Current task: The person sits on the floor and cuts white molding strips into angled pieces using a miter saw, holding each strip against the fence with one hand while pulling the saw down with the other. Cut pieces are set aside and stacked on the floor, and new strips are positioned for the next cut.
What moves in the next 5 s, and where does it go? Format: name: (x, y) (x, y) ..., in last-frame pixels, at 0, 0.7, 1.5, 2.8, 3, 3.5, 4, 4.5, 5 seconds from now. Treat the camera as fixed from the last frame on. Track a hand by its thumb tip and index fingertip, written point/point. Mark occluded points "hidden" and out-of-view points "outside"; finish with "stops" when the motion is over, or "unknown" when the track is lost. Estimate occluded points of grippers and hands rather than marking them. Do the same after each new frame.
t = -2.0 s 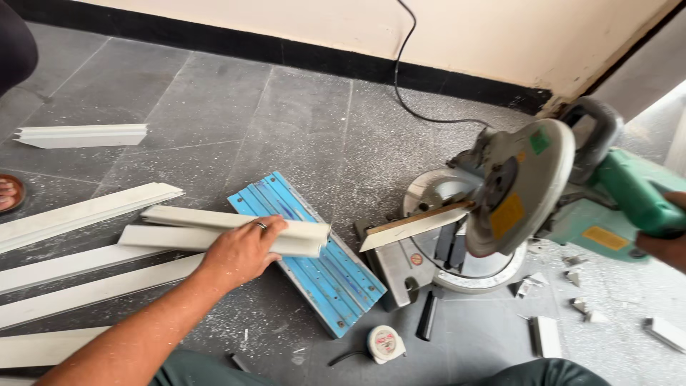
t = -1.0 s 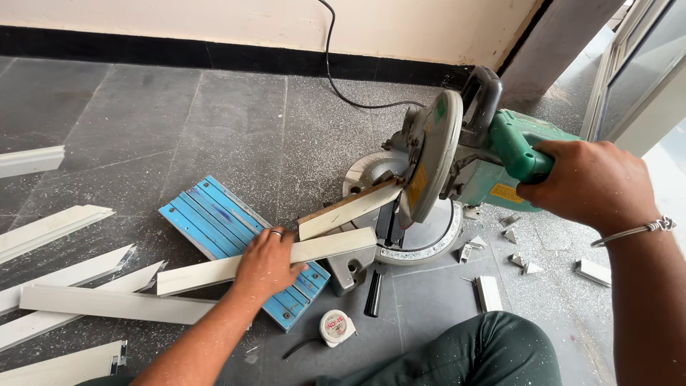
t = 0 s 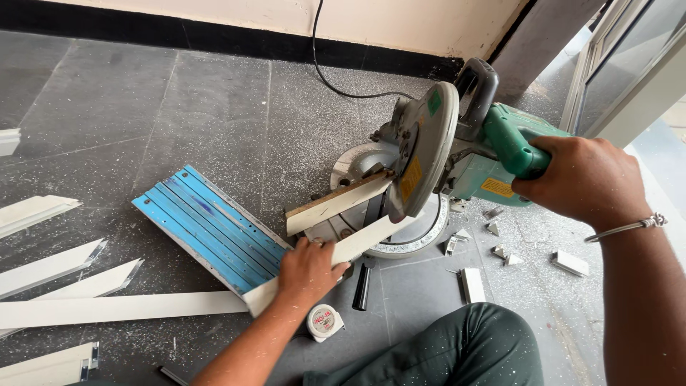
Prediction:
green and grey miter saw: (452, 158) (474, 200) (471, 131) (471, 131) (471, 131) (471, 131) (471, 131) (486, 75) (468, 49)
white molding strip: (330, 257) (324, 274) (241, 159) (356, 173) (363, 170) (364, 165) (394, 188) (320, 168) (312, 139)
left hand: (343, 267)/(323, 252) (338, 279)/(316, 260) (244, 171)/(240, 148) (360, 185)/(353, 165) (368, 182)/(361, 161) (370, 176)/(362, 156) (400, 199)/(382, 179) (328, 181)/(306, 161) (319, 153)/(296, 135)
right hand: (520, 193)/(537, 159) (539, 238)/(554, 206) (410, 115)/(420, 103) (439, 157)/(443, 159) (444, 154)/(444, 154) (490, 170)/(488, 166) (646, 114)/(672, 101) (554, 89)/(579, 72) (536, 54)/(559, 33)

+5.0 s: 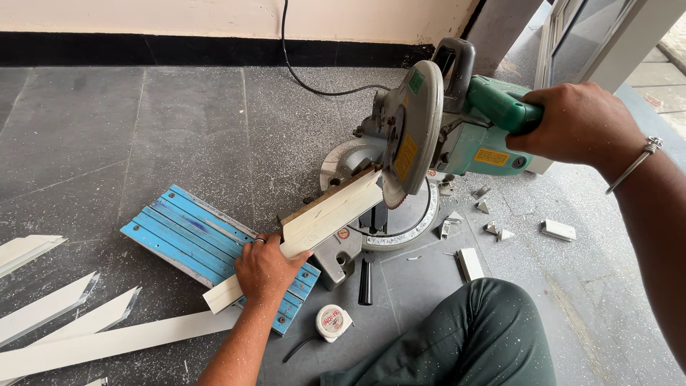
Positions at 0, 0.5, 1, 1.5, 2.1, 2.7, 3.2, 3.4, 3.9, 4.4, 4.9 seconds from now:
green and grey miter saw: (442, 137) (454, 147) (447, 141) (434, 132) (415, 146) (411, 144) (411, 143) (415, 145) (436, 109) (480, 104) (492, 113)
white molding strip: (296, 243) (319, 243) (308, 241) (293, 235) (292, 230) (287, 227) (287, 226) (290, 226) (280, 219) (133, 168) (290, 246)
left hand: (306, 258)/(278, 242) (330, 253)/(303, 241) (319, 251)/(291, 239) (305, 248)/(278, 231) (303, 239)/(279, 224) (298, 236)/(274, 220) (299, 234)/(275, 220) (302, 234)/(279, 219) (298, 228)/(272, 204) (171, 195)/(198, 177) (336, 230)/(337, 234)
right hand: (512, 145)/(530, 119) (520, 157)/(535, 130) (515, 153)/(528, 124) (501, 144)/(512, 118) (467, 181)/(482, 150) (461, 180)/(476, 147) (459, 189)/(474, 160) (464, 190)/(477, 162) (502, 138)/(511, 110) (551, 129)/(563, 103) (559, 143)/(572, 114)

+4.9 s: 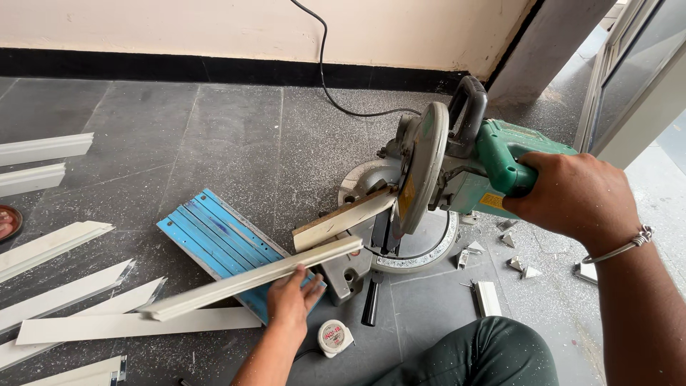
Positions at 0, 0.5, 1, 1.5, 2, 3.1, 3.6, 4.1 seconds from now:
green and grey miter saw: (448, 172) (449, 164) (419, 163) (394, 163) (386, 158) (390, 149) (382, 161) (385, 164)
white molding strip: (255, 278) (299, 253) (284, 230) (252, 228) (232, 225) (233, 219) (239, 223) (246, 224)
left hand: (300, 267)/(305, 269) (286, 281)/(269, 259) (295, 255)/(275, 232) (275, 249)/(256, 228) (260, 248)/(243, 227) (259, 244)/(244, 223) (265, 246)/(250, 225) (270, 247)/(256, 225)
right hand: (510, 208)/(527, 181) (507, 199)/(525, 172) (477, 196)/(492, 167) (449, 195)/(458, 161) (442, 193)/(453, 158) (448, 176)/(460, 143) (427, 205)/(444, 169) (427, 205)/(444, 173)

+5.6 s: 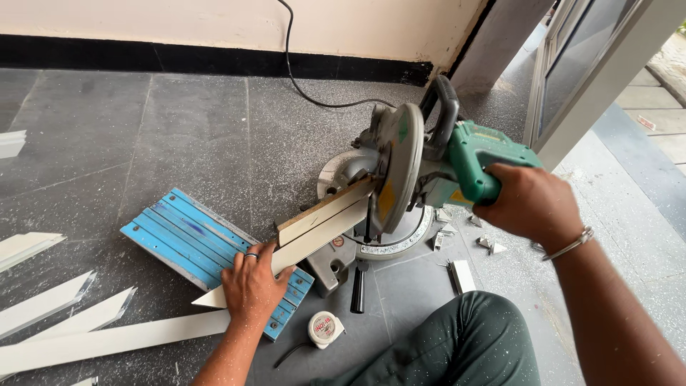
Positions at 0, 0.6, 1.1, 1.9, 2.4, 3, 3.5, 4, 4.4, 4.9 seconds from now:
green and grey miter saw: (422, 169) (427, 158) (431, 151) (445, 138) (449, 144) (439, 151) (439, 156) (440, 161) (440, 157) (436, 164)
white molding strip: (286, 255) (21, 290) (165, 234) stops
white molding strip: (113, 339) (113, 339) (138, 324) (298, 235) (320, 230) (317, 229) (319, 234) stops
left hand: (291, 271)/(272, 245) (15, 328)/outside (117, 341)/(132, 311) (302, 246)/(303, 221) (333, 234)/(314, 216) (330, 235)/(304, 221) (332, 238)/(306, 226) stops

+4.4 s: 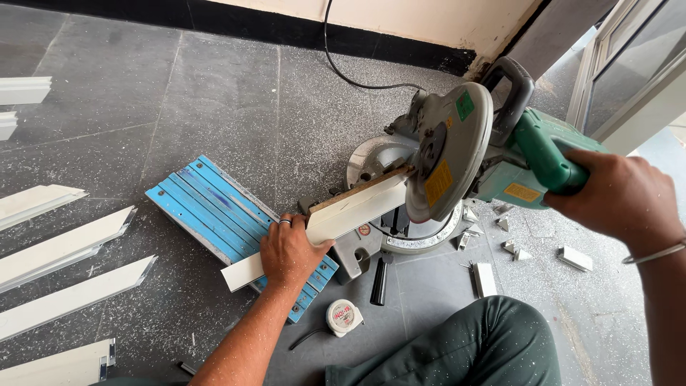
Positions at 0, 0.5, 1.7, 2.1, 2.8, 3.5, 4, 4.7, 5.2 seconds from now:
green and grey miter saw: (478, 158) (472, 167) (469, 172) (470, 171) (490, 151) (503, 165) (507, 164) (499, 159) (484, 157)
white molding strip: (316, 235) (316, 235) (320, 237) (321, 236) (307, 249) (154, 219) (301, 267) (329, 247) (326, 238)
left hand: (329, 245)/(302, 224) (330, 244)/(303, 225) (336, 244)/(309, 227) (337, 244)/(310, 227) (311, 258)/(300, 232) (185, 242)/(200, 228) (348, 280)/(345, 278) (331, 260)/(314, 237) (333, 249)/(306, 232)
right hand: (553, 205)/(572, 166) (531, 223)/(554, 182) (519, 232)/(536, 199) (519, 235)/(534, 206) (569, 185)/(581, 151) (579, 202)/(593, 169) (582, 201)/(596, 167) (576, 198)/(591, 161) (563, 195)/(574, 159)

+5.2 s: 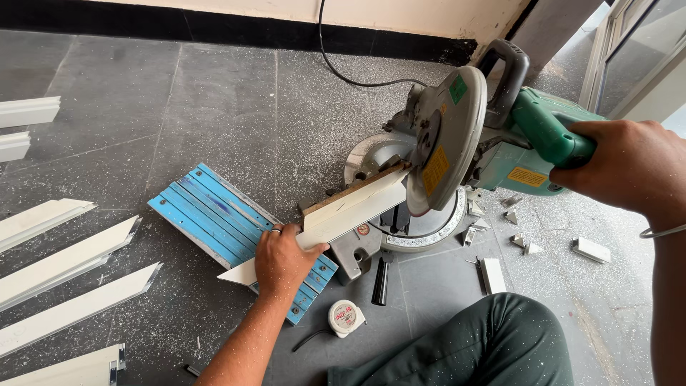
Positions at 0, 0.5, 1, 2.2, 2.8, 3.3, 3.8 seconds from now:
green and grey miter saw: (475, 146) (473, 146) (472, 146) (465, 149) (464, 156) (461, 158) (459, 161)
right hand: (559, 183)/(570, 144) (556, 183)/(569, 144) (555, 183)/(571, 144) (539, 200)/(556, 163) (525, 212)/(544, 172) (522, 214)/(539, 176) (513, 224)/(528, 194)

